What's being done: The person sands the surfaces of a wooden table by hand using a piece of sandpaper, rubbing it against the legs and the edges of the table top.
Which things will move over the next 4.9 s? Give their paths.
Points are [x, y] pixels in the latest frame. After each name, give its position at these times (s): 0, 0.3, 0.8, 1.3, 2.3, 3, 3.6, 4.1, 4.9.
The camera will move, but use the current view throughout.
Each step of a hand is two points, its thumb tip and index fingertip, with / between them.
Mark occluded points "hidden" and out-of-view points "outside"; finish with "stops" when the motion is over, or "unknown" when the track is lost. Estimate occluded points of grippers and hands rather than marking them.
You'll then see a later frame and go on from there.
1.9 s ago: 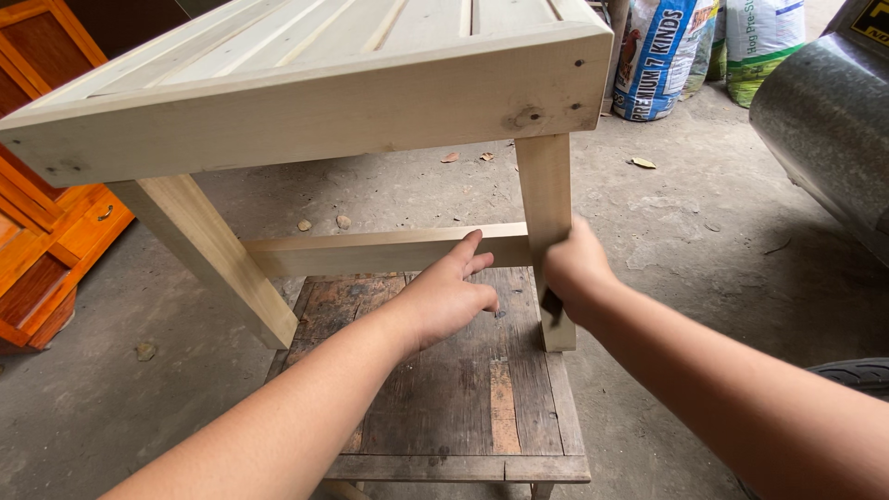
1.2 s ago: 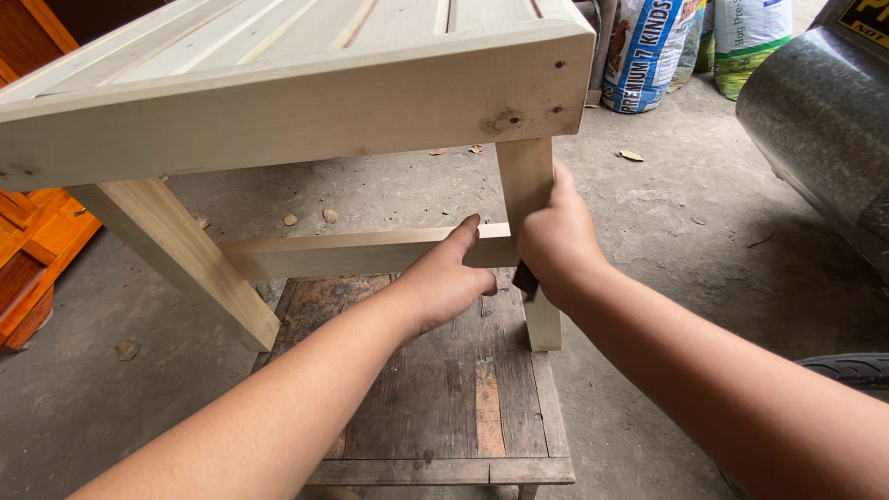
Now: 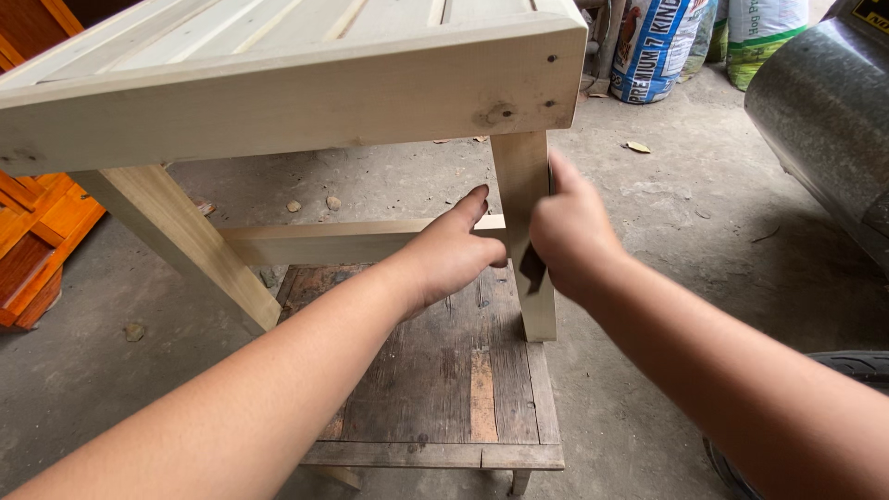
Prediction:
dark folded sandpaper: [533, 264] [546, 259] [534, 273] [543, 215] [543, 290] [551, 272] [551, 222] [556, 195] [525, 191]
left hand: [502, 257]/[483, 185] [517, 231]/[521, 192] [522, 208]/[528, 190] [511, 218]/[511, 201] [508, 211]/[511, 197] [510, 208]/[520, 194] [506, 211]/[509, 192] [505, 208]/[511, 194] [525, 184]/[536, 176]
right hand: [541, 222]/[522, 163] [543, 282]/[543, 210] [519, 232]/[539, 162] [546, 265]/[536, 194] [544, 253]/[528, 174] [543, 234]/[510, 169] [556, 232]/[530, 171] [547, 201]/[543, 147] [523, 215]/[551, 138]

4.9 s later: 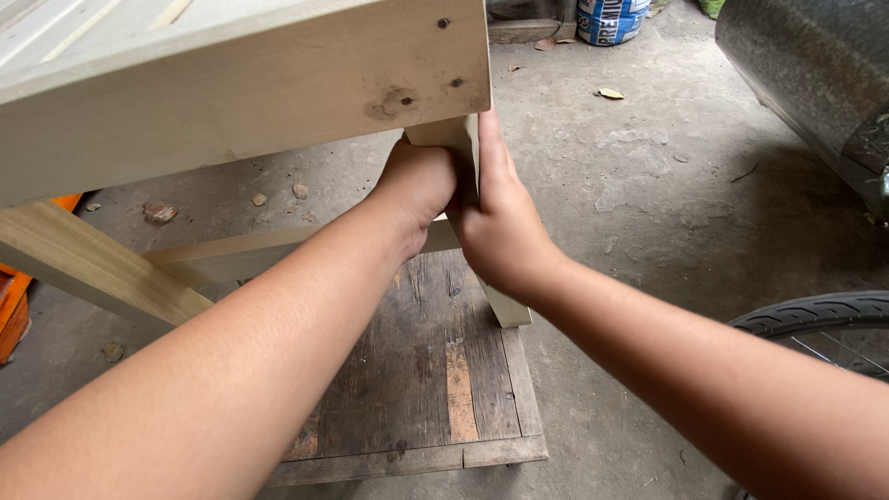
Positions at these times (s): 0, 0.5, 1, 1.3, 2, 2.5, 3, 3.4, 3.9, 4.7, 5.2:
dark folded sandpaper: [465, 169] [463, 168] [469, 170] [494, 227] [460, 160] [458, 158] [448, 159] [459, 198] [489, 196] [515, 256] [510, 256]
left hand: [463, 161]/[476, 150] [464, 157]/[476, 152] [456, 166]/[468, 152] [452, 193]/[452, 179] [465, 158]/[475, 148] [464, 143]/[468, 139] [475, 145]/[465, 136] [461, 152]/[471, 139] [457, 190]/[468, 164] [464, 180]/[468, 147] [499, 227]/[504, 216]
right hand: [467, 196]/[487, 104] [460, 202]/[483, 111] [463, 200]/[475, 117] [501, 252]/[500, 178] [466, 198]/[484, 95] [466, 217]/[486, 109] [464, 210]/[480, 107] [495, 239]/[496, 130] [477, 227]/[510, 145] [507, 282]/[521, 206] [494, 272]/[523, 205]

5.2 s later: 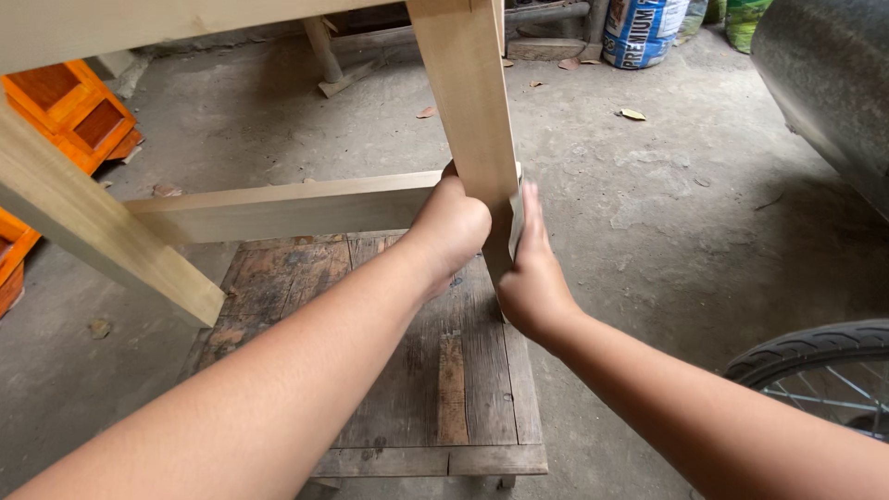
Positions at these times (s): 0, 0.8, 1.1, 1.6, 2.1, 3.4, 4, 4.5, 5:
dark folded sandpaper: [514, 229] [533, 241] [525, 217] [520, 183] [532, 207] [546, 327] [539, 307] [538, 322] [551, 282]
left hand: [502, 189]/[509, 183] [455, 242]/[471, 167] [455, 248]/[468, 168] [451, 253]/[462, 166] [453, 255]/[463, 164] [442, 254]/[465, 163] [446, 254]/[469, 162] [452, 255]/[465, 164] [444, 254]/[462, 160]
right hand: [494, 247]/[530, 171] [520, 270]/[530, 188] [524, 256]/[537, 162] [512, 245]/[539, 152] [530, 260]/[507, 190] [511, 305]/[519, 246] [533, 276]/[515, 203] [534, 300]/[529, 205] [539, 250]/[527, 269]

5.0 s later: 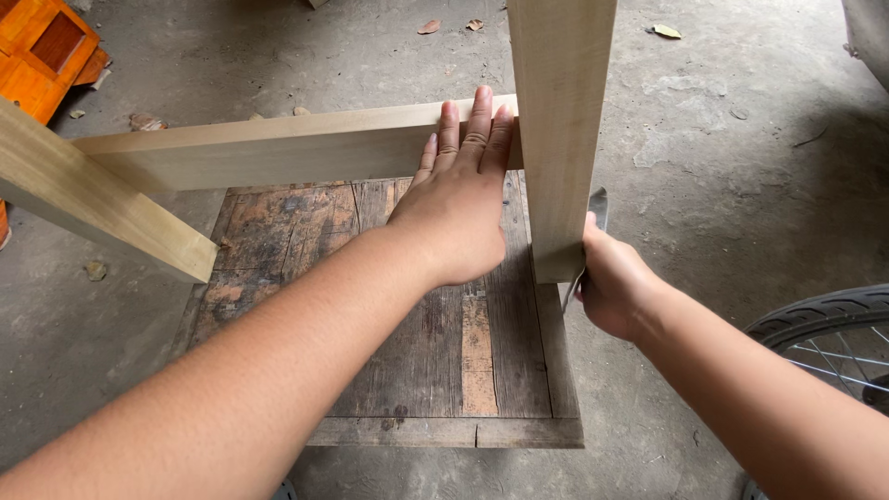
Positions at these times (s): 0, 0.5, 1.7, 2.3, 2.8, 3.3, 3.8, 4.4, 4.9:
dark folded sandpaper: [585, 250] [581, 248] [585, 218] [578, 219] [580, 215] [586, 205] stops
left hand: [470, 217]/[501, 100] [471, 213]/[499, 97] [466, 222]/[500, 111] [445, 217]/[496, 115] [448, 227]/[506, 124] [448, 228]/[504, 122] stops
right hand: [575, 214]/[556, 233] [566, 193]/[545, 196] [600, 156]/[543, 180] [581, 141]/[535, 164] [591, 104]/[543, 128] [597, 105]/[539, 128] [601, 109]/[541, 131] [603, 116]/[539, 141] [611, 105]/[544, 131]

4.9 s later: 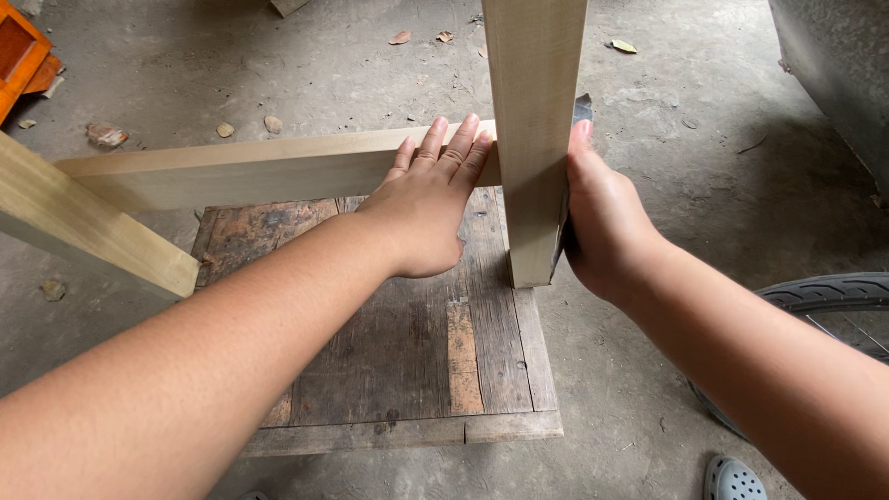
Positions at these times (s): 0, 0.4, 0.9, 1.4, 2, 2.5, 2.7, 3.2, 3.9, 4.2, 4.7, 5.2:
dark folded sandpaper: [565, 211] [567, 209] [567, 208] [562, 213] [559, 213] [566, 222] [572, 238] [570, 148] [569, 140] [564, 212] [533, 291] [540, 268]
right hand: [584, 121]/[522, 144] [556, 104]/[520, 121] [545, 102]/[517, 116] [551, 110]/[520, 120] [576, 55]/[526, 68] [512, 193]/[536, 97] [542, 206]/[533, 109] [546, 48]/[517, 71] [586, 28]/[541, 23] [541, 176]/[541, 86] [543, 245]/[538, 154] [541, 240]/[569, 121]

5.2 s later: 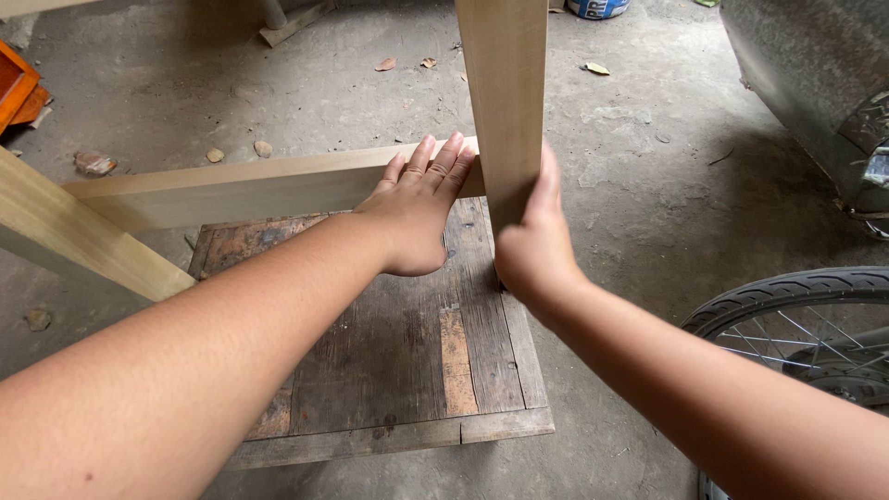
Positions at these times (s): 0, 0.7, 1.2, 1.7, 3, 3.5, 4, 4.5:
dark folded sandpaper: [523, 265] [530, 235] [529, 239] [538, 193] [541, 319] [546, 320] [551, 328] [538, 255]
right hand: [522, 239]/[541, 129] [521, 258]/[537, 185] [526, 264]/[535, 188] [530, 224]/[535, 117] [545, 286]/[522, 228] [540, 281]/[505, 239] [547, 294]/[513, 256] [534, 223]/[496, 153]

